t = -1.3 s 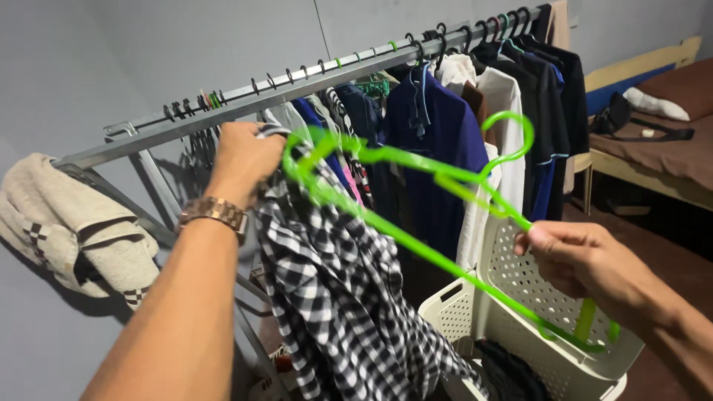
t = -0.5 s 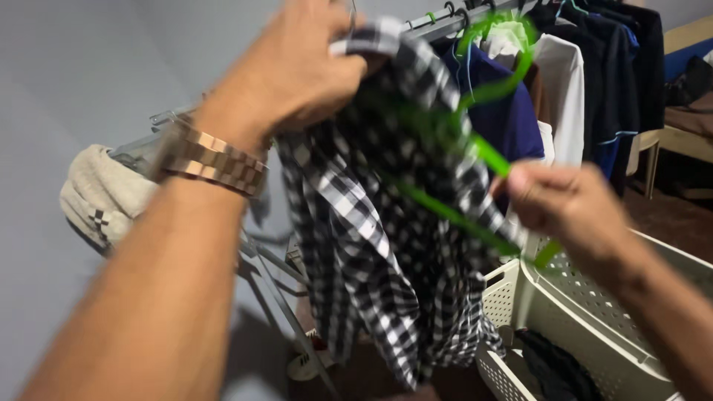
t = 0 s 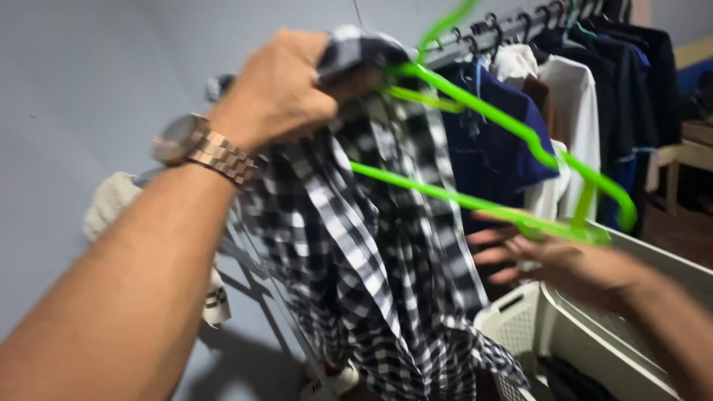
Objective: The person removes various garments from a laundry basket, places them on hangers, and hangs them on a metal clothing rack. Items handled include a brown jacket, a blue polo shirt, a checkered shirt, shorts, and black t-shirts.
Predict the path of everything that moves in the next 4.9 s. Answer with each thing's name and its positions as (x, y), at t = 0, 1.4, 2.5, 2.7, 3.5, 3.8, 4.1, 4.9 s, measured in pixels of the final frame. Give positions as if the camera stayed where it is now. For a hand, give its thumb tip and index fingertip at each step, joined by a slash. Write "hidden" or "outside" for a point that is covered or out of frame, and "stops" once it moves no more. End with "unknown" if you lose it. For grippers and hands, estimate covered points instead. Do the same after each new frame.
black and white checkered shirt: (362, 228) (228, 192) (427, 132) (430, 122) (446, 142) stops
green plastic hanger: (418, 117) (256, 116) (436, 70) (433, 68) hidden hidden hidden hidden
left hand: (363, 79)/(345, 64) (229, 113)/(188, 135) (428, 113)/(422, 106) (453, 113)/(434, 111) (456, 311)/(449, 313) (486, 272)/(483, 280) (501, 277)/(495, 283) outside
right hand: (512, 239)/(474, 210) (341, 120)/(344, 96) (475, 91)/(485, 79) (454, 98)/(465, 92) (519, 227)/(526, 225) (523, 248)/(522, 254) (551, 310)/(550, 321) outside

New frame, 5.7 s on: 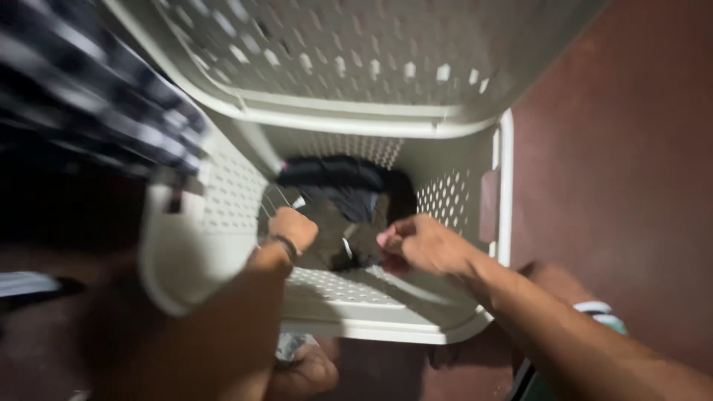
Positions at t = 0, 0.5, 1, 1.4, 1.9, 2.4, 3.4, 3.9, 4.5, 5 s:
olive green pants: (323, 234) (252, 185) hidden hidden hidden hidden hidden hidden hidden hidden
left hand: (302, 225)/(296, 224) (329, 236)/(319, 240) (342, 230)/(318, 241) unknown
right hand: (380, 236)/(386, 251) (358, 206)/(345, 209) (356, 308)/(375, 231) unknown

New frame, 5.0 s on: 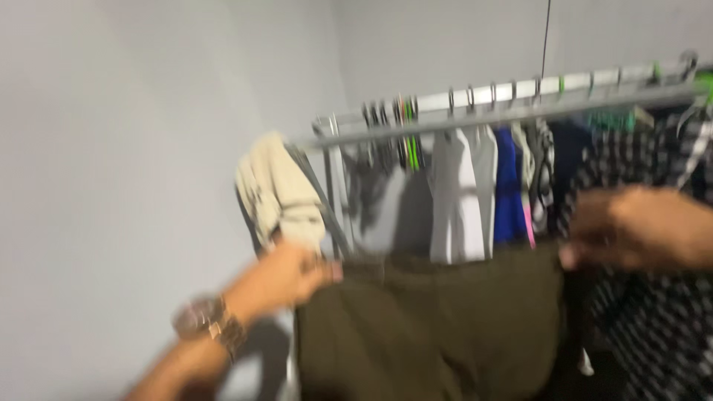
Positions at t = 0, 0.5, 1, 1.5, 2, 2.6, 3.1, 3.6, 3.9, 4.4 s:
olive green pants: (435, 329) (432, 274) (501, 220) (526, 209) (496, 288) (512, 355) (592, 373) (603, 336) (586, 321) (522, 267)
green plastic hanger: (414, 145) (414, 145) (414, 145) (433, 100) (505, 179) outside outside outside (614, 201) (483, 87)
left hand: (339, 271)/(303, 281) (399, 165)/(397, 178) (480, 164)/(472, 181) (497, 176)/(482, 196) (488, 189)/(481, 184) (512, 194)/(518, 182) (437, 208)/(403, 197) (426, 236)/(413, 201) (409, 185)/(417, 170) (359, 134)/(332, 98)
right hand: (577, 260)/(593, 247) (466, 209)/(469, 201) (445, 142)/(442, 148) (460, 124)/(465, 135) (537, 256)/(525, 254) outside outside outside outside (682, 144)/(651, 133)

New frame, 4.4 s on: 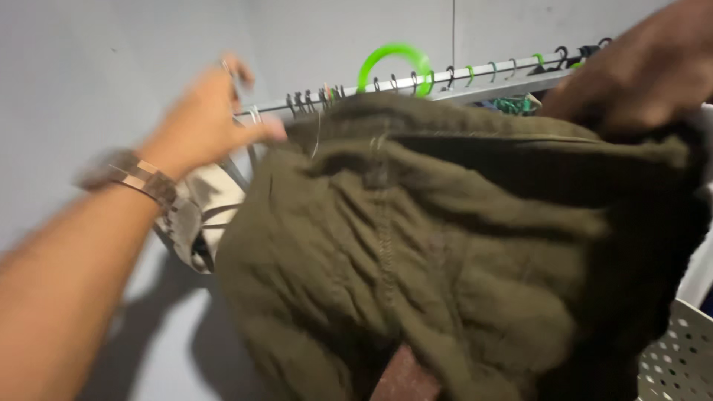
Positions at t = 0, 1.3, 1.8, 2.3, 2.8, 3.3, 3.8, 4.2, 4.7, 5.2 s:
olive green pants: (446, 245) (409, 267) (520, 254) (574, 209) (573, 216) (557, 211) (548, 185) (504, 170) stops
green plastic hanger: (390, 84) (363, 107) (485, 104) (555, 80) (577, 101) (593, 88) hidden hidden hidden hidden
white lidded laundry basket: (680, 362) (680, 362) (680, 362) (680, 362) (680, 362) (680, 362) (680, 362) (680, 362) outside outside
left hand: (282, 132)/(250, 98) (343, 172)/(322, 167) (478, 194)/(444, 166) (531, 195)/(514, 178) (518, 191)/(514, 195) (534, 317)/(535, 304) (488, 284)/(492, 276) (524, 320)/(522, 315) outside outside
right hand: (542, 125)/(523, 119) (415, 179)/(419, 195) (514, 159)/(535, 166) (580, 122)/(592, 130) (615, 152)/(640, 168) (532, 350)/(536, 346) (540, 254)/(525, 254) (554, 340)/(548, 341) outside outside

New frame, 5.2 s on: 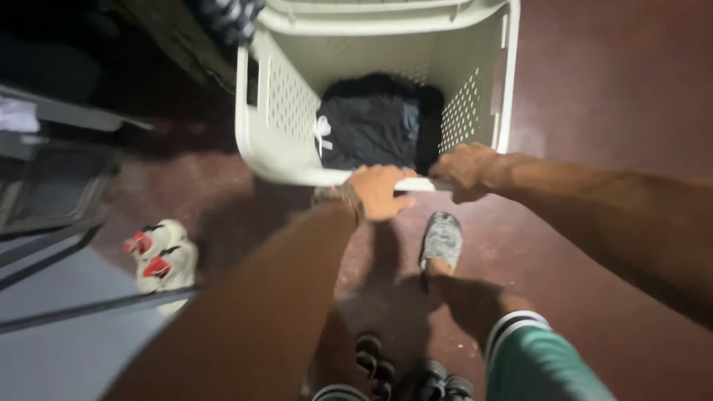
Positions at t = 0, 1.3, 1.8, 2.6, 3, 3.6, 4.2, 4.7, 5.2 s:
white lidded laundry basket: (377, 100) (200, 233) (225, 338) stops
black shorts with white drawstring: (377, 125) (408, 190) (378, 174) (414, 168) (197, 136) (71, 189) outside outside (17, 185)
left hand: (406, 202)/(406, 189) (314, 70)/(317, 26) (285, 116)/(302, 126) (227, 73)/(267, 66) outside outside unknown
right hand: (456, 206)/(431, 188) (355, 203)/(354, 201) (337, 85)/(329, 110) (139, 10)/(215, 79) unknown

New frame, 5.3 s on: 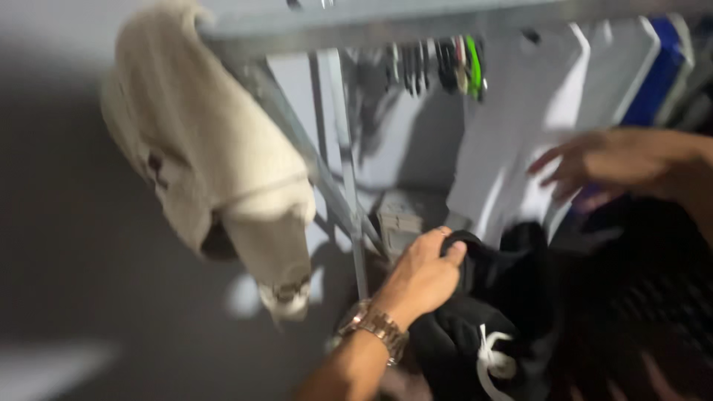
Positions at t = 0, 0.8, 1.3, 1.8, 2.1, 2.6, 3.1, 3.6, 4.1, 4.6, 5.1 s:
black shorts with white drawstring: (490, 317) (436, 221) (457, 251) outside outside outside hidden outside outside outside outside
black plastic hanger: hidden (486, 21) (548, 129) outside outside outside hidden hidden hidden outside outside
left hand: (458, 242)/(448, 232) (438, 127)/(427, 137) (465, 155)/(458, 165) (599, 270)/(575, 274) outside outside outside unknown
right hand: (547, 170)/(532, 167) (517, 108)/(510, 110) (532, 178)/(527, 170) (706, 374)/outside outside unknown

